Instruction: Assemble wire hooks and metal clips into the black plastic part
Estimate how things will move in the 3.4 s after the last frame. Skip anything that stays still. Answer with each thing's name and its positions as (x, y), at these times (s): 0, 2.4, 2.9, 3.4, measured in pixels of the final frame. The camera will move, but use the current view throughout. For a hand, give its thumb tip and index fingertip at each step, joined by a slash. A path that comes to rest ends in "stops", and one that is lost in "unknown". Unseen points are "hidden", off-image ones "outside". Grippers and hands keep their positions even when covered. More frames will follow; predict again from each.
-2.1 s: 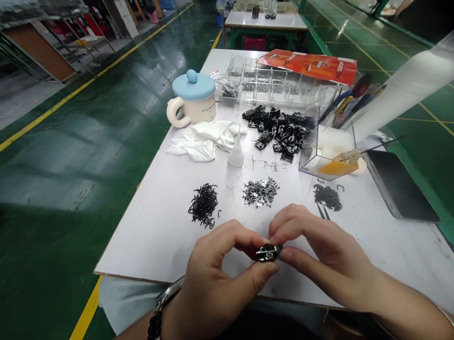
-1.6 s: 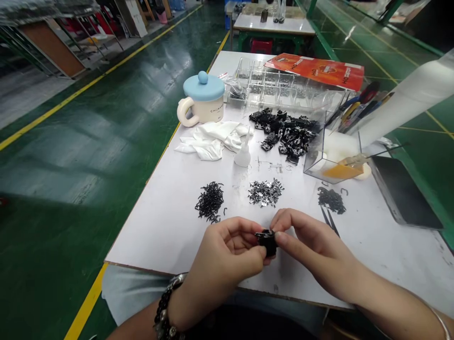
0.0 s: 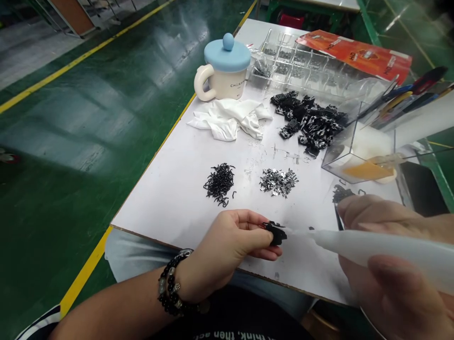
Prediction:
black plastic part: (275, 233) (270, 225) (274, 219) (272, 227)
small white glue bottle: (383, 253) (267, 144) (263, 146) (263, 146)
thin dark rod: (401, 156) (401, 156) (406, 158) (328, 209)
left hand: (276, 236)/(271, 227) (269, 227)/(264, 217) (272, 221)/(265, 211) (273, 227)/(266, 220)
right hand: (386, 252)/(377, 235) (264, 151)/(277, 136) (434, 151)/outside (392, 194)/(444, 183)

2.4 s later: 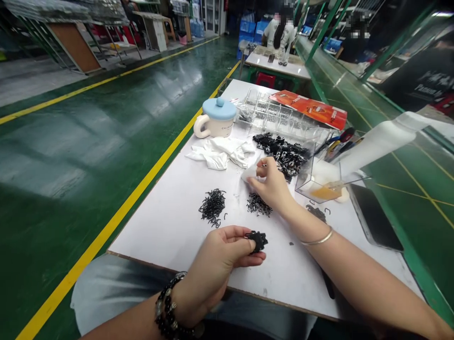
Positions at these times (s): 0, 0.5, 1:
thin dark rod: (348, 183) (346, 184) (293, 223)
right hand: (250, 179)/(259, 168) (359, 180)/(368, 174) (324, 209)/(344, 201)

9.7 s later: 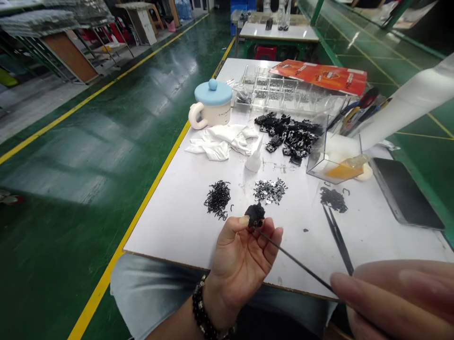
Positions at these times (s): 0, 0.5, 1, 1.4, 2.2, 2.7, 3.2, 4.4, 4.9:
black plastic part: (255, 215) (236, 210) (234, 203) (229, 200) (228, 194) (235, 204) (288, 243) (285, 251) hidden
thin dark rod: hidden (426, 144) (372, 155) stops
left hand: (250, 221)/(256, 215) (236, 214)/(235, 205) (232, 206)/(234, 201) (225, 207)/(231, 197) (225, 202)/(227, 194) (236, 209)/(235, 203) (264, 261)/(305, 266) (278, 264)/(280, 250) (260, 246)/(255, 215)

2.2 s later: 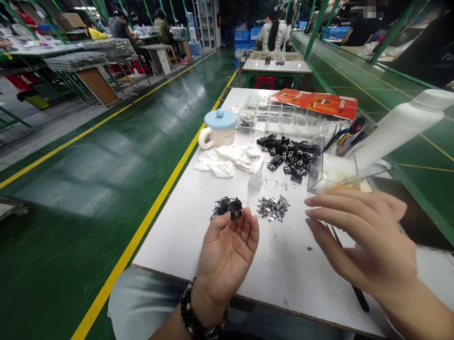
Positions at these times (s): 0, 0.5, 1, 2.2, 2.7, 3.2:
black plastic part: (236, 209) (243, 218) (293, 257) (290, 264) hidden hidden
left hand: (233, 216)/(235, 209) (244, 223)/(243, 218) (271, 276)/(308, 278) (284, 278)/(285, 262) (266, 259)/(261, 230) (256, 245)/(255, 240)
right hand: (313, 216)/(308, 217) (310, 219)/(305, 221) (297, 248)/(299, 258) (307, 259)/(299, 262) unknown

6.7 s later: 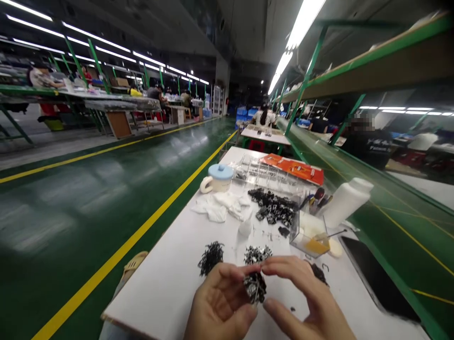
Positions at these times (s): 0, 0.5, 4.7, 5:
black plastic part with silver struts: (255, 286) (258, 287) (252, 311) (253, 320)
left hand: (260, 303)/(241, 283) (258, 303)/(247, 278) (250, 331)/(245, 301) outside/(248, 309)

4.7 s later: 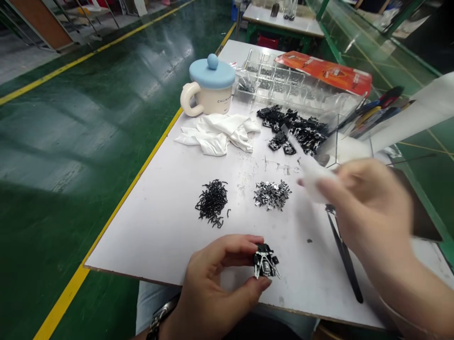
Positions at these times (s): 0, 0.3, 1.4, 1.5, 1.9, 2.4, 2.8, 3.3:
black plastic part with silver struts: (265, 262) (267, 269) (271, 277) (284, 288) (315, 306) (295, 295) (293, 293) (289, 289)
small metal clip: hidden hidden (284, 221) (286, 232) (290, 235) (282, 248) (280, 248) (317, 241)
left hand: (262, 278)/(258, 254) (261, 287)/(261, 262) (270, 299)/(263, 270) (283, 313)/(273, 277) outside/(306, 292) (300, 329)/(287, 282) (294, 321)/(287, 278) (288, 312)/(289, 279)

